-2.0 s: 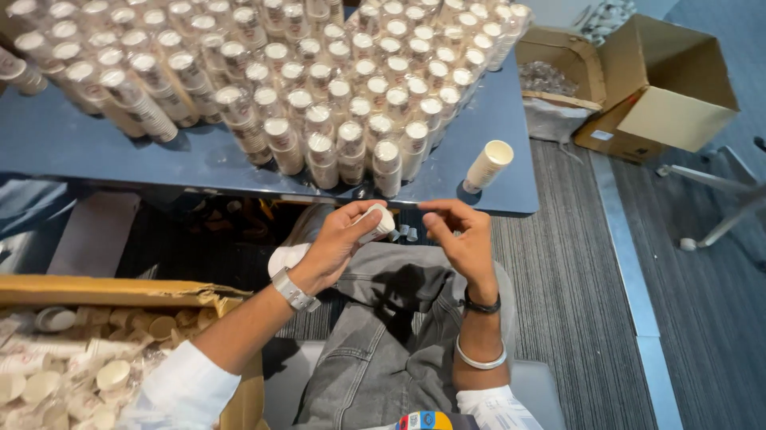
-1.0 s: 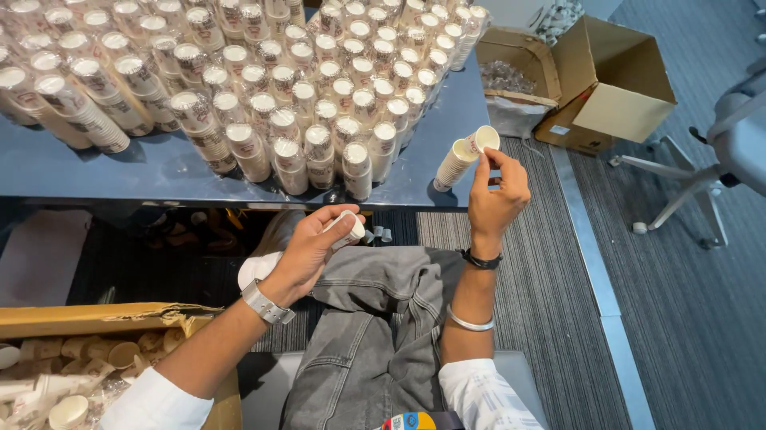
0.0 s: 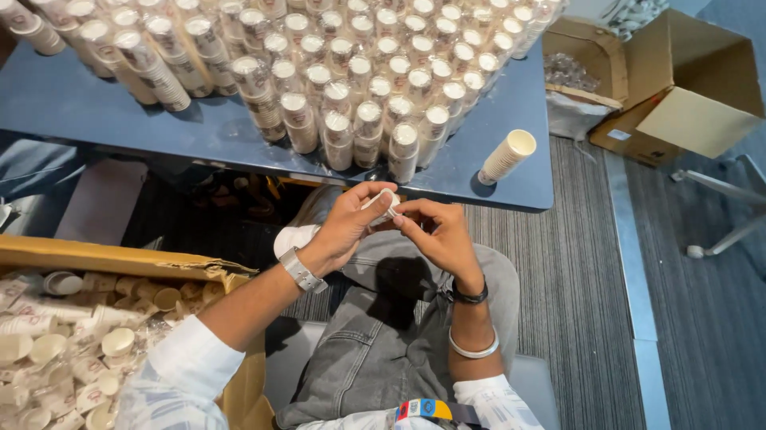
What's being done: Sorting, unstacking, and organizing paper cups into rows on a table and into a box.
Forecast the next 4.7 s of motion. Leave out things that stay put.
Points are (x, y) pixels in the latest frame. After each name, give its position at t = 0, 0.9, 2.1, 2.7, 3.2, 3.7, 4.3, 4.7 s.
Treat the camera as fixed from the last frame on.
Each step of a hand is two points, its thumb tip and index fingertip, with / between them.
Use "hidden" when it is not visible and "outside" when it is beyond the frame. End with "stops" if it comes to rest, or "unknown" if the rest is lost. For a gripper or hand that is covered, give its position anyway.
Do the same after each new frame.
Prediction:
white paper cup: (385, 207) (527, 137) hidden hidden hidden hidden hidden hidden
white paper cup: hidden (383, 210) (527, 132) (521, 135) (521, 135) hidden hidden hidden
left hand: (382, 195)/(392, 190) (387, 198)/(396, 192) (371, 178)/(390, 184) (375, 178)/(396, 195) (380, 185)/(396, 198) (200, 216)/(210, 217) (137, 406)/(109, 358) (131, 375)/(105, 372)
right hand: (399, 219)/(399, 206) (529, 151)/(538, 135) (525, 150)/(532, 143) (530, 144)/(543, 126) (548, 165)/(541, 151) (509, 166)/(505, 162) (482, 159)/(476, 152) (526, 177)/(523, 171)

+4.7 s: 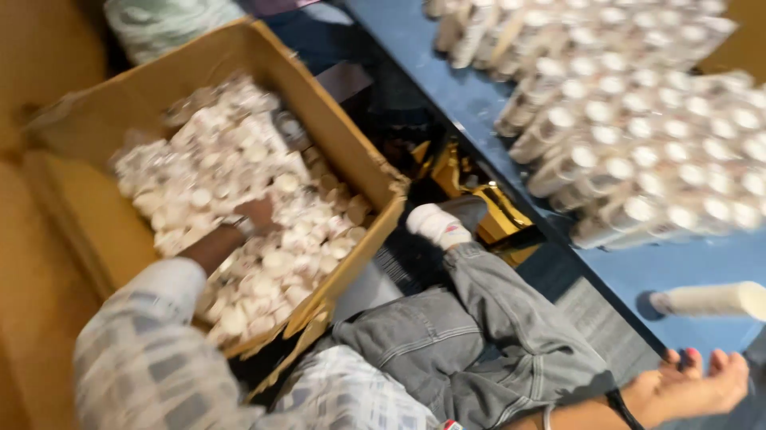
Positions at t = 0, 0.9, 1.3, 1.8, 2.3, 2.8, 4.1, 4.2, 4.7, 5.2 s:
clear plastic sleeve: hidden (628, 311) (614, 337) (581, 337) (584, 313) (588, 339) (597, 300) (617, 306) (587, 321) (598, 314)
left hand: (289, 217)/(278, 202) (588, 308)/(581, 293) (581, 341)/(578, 326) (560, 339)/(561, 312) (591, 320)/(580, 297) (607, 293)/(597, 286) (608, 241)/(600, 237) (599, 250)/(584, 244) (592, 334)/(583, 302) (593, 296)/(590, 291)
right hand: (730, 364)/(729, 356) (655, 345)/(602, 318) (659, 347)/(644, 346) (654, 333)/(643, 327) (611, 315)/(612, 314) (615, 316)/(616, 314) (597, 347)/(597, 345) (634, 354)/(633, 356) (597, 312)/(601, 337) (613, 325)/(609, 332)

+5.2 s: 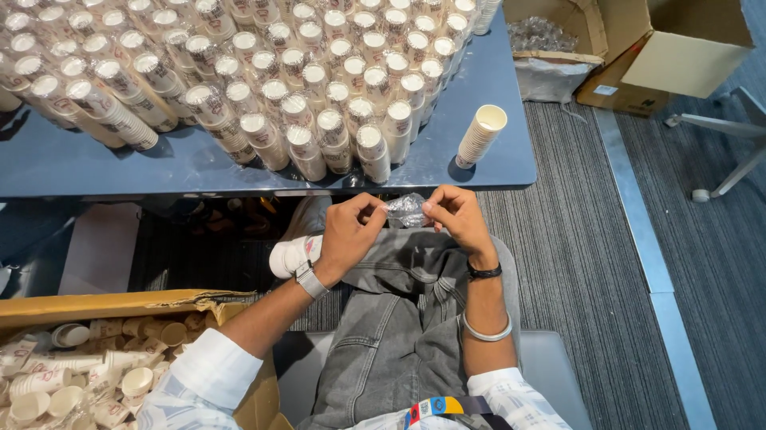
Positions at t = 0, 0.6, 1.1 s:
stack of white paper cups: (481, 136) (480, 136) (434, 167)
right hand: (423, 207)/(427, 212) (511, 123)/(518, 117) (477, 152)/(456, 152)

